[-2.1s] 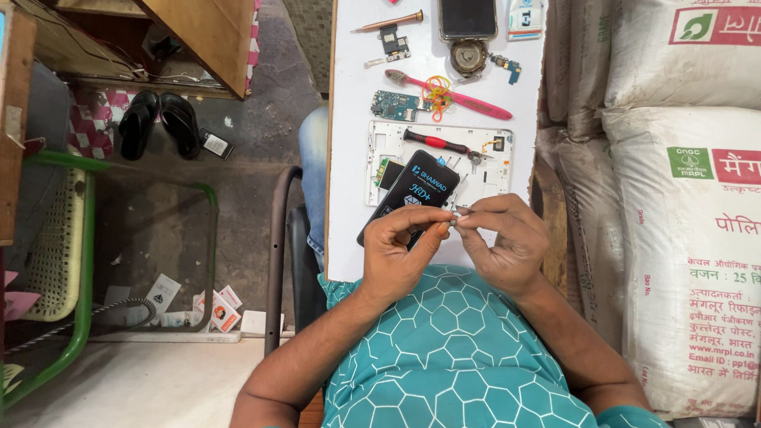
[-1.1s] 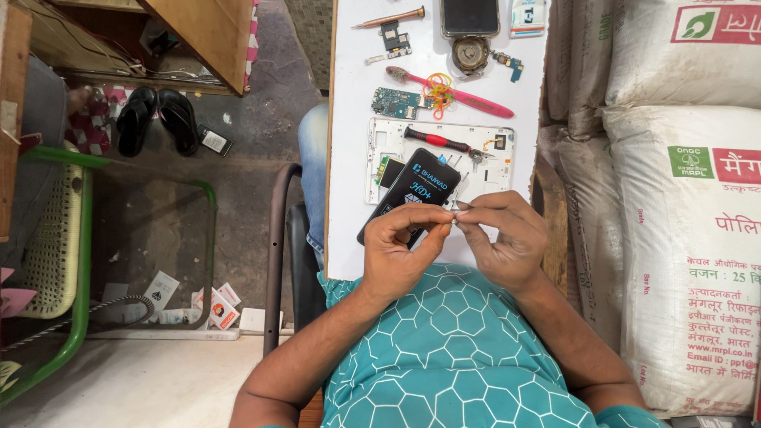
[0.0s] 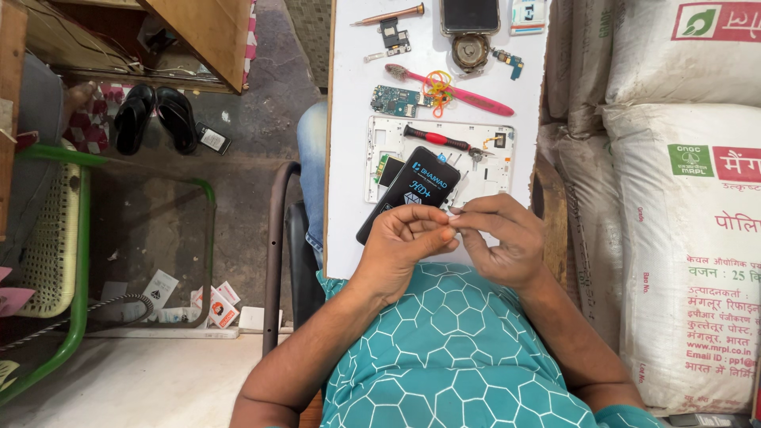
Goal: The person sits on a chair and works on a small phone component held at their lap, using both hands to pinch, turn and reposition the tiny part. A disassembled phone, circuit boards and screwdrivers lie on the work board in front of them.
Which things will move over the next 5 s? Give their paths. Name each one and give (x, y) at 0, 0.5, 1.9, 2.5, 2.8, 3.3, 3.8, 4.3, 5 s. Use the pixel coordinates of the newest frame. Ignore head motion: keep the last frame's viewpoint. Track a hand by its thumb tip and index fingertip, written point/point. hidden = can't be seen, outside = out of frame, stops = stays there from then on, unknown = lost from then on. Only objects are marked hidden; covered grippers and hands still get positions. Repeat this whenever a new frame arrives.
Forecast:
left hand: (447, 231)/(448, 218) (443, 228)/(442, 217) (442, 229)/(441, 218) (444, 230)/(441, 219) (444, 229)/(440, 219) (450, 232)/(448, 218) (451, 239)/(449, 225) (453, 242)/(450, 227) (458, 245)/(455, 227)
right hand: (457, 221)/(457, 217) (452, 231)/(454, 216) (453, 233)/(458, 220) (452, 235)/(456, 216) (453, 235)/(464, 222) (458, 234)/(464, 222) (459, 237)/(467, 223) (461, 236)/(468, 222) (467, 234)/(472, 223)

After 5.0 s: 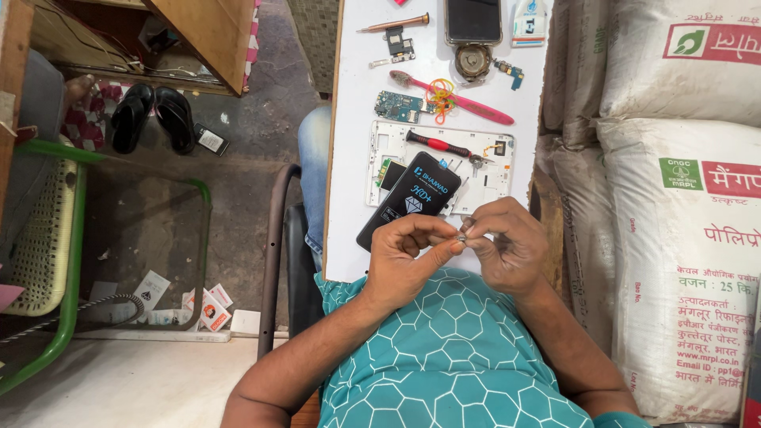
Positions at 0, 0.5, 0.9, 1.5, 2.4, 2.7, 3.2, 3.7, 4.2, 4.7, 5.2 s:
right hand: (465, 240)/(471, 229) (464, 240)/(472, 230) (465, 241)/(472, 231) (466, 247)/(474, 234) (460, 247)/(470, 233) (458, 246)/(467, 232) (478, 226)/(487, 205) (475, 235)/(475, 226) (470, 237)/(469, 230) (464, 241)/(465, 237) (463, 237)/(464, 230)

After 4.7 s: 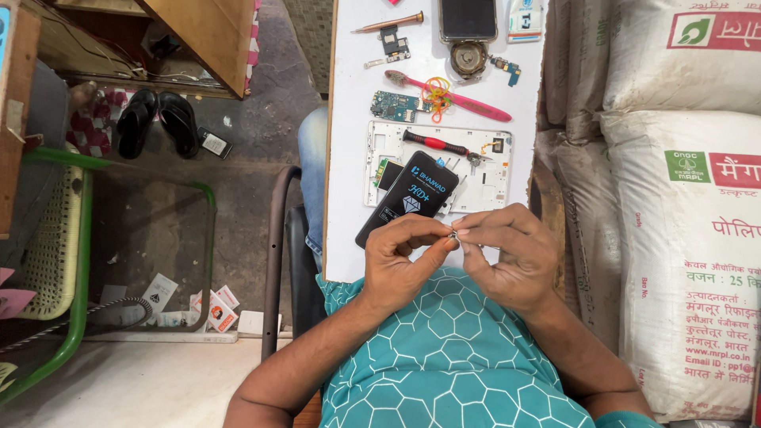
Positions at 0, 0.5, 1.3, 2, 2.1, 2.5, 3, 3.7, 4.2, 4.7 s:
left hand: (450, 246)/(450, 231) (449, 246)/(448, 232) (446, 247)/(448, 234) (448, 244)/(448, 232) (447, 244)/(448, 231) (446, 243)/(447, 230) (445, 242)/(447, 229) (441, 237)/(448, 227) (435, 229)/(443, 224) (442, 237)/(448, 226)
right hand: (464, 240)/(464, 236) (463, 236)/(463, 229) (461, 239)/(462, 232) (463, 236)/(464, 229) (462, 236)/(464, 229) (459, 237)/(461, 230) (462, 233)/(462, 225) (473, 223)/(469, 209) (471, 222)/(472, 210) (465, 231)/(459, 217)

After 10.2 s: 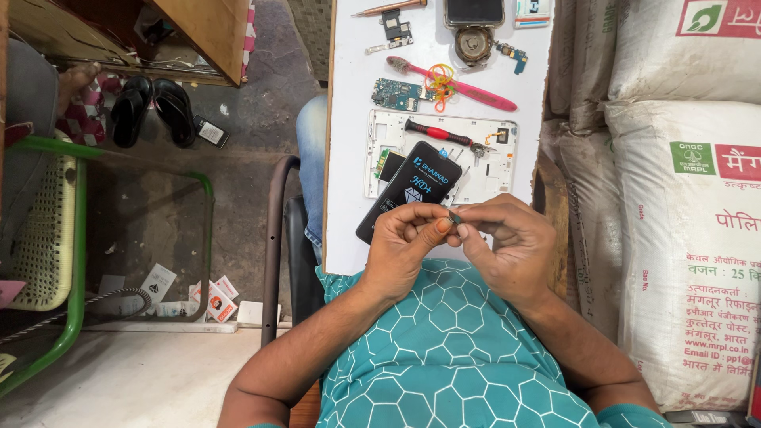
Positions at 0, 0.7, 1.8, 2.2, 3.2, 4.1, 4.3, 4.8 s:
small dark flat blade: (457, 218) (456, 213) (463, 205) (461, 202) (466, 204) (459, 215) stops
left hand: (444, 226)/(452, 217) (445, 226)/(453, 215) (441, 221)/(453, 215) (446, 224)/(459, 222) (450, 231)/(458, 221) (446, 228)/(450, 240) stops
right hand: (462, 227)/(462, 211) (458, 225)/(457, 204) (464, 218)/(464, 193) (466, 215)/(457, 208) (459, 229)/(467, 213) (455, 248)/(461, 227) stops

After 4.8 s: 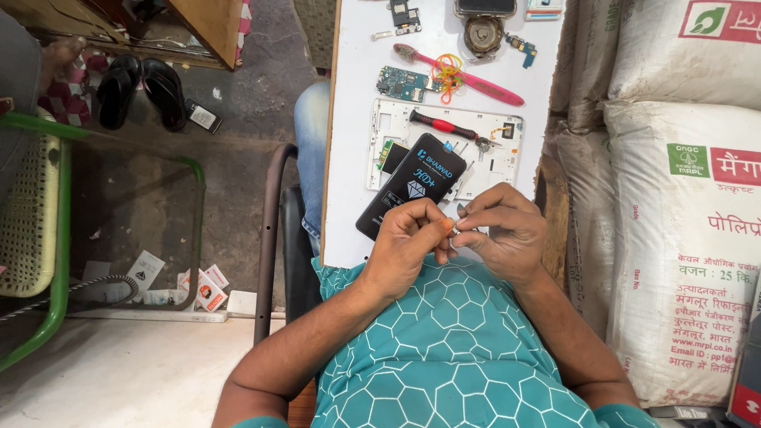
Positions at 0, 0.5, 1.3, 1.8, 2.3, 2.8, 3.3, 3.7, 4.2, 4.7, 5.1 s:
left hand: (448, 224)/(448, 236) (449, 224)/(449, 236) (452, 224)/(451, 236) (452, 225)/(452, 236) (450, 225)/(451, 235) (452, 229)/(457, 224) stops
right hand: (454, 244)/(462, 224) (456, 243)/(463, 225) (456, 244)/(463, 226) (455, 245)/(464, 225) (455, 243)/(466, 223) (458, 232)/(467, 217) (462, 222)/(468, 216) stops

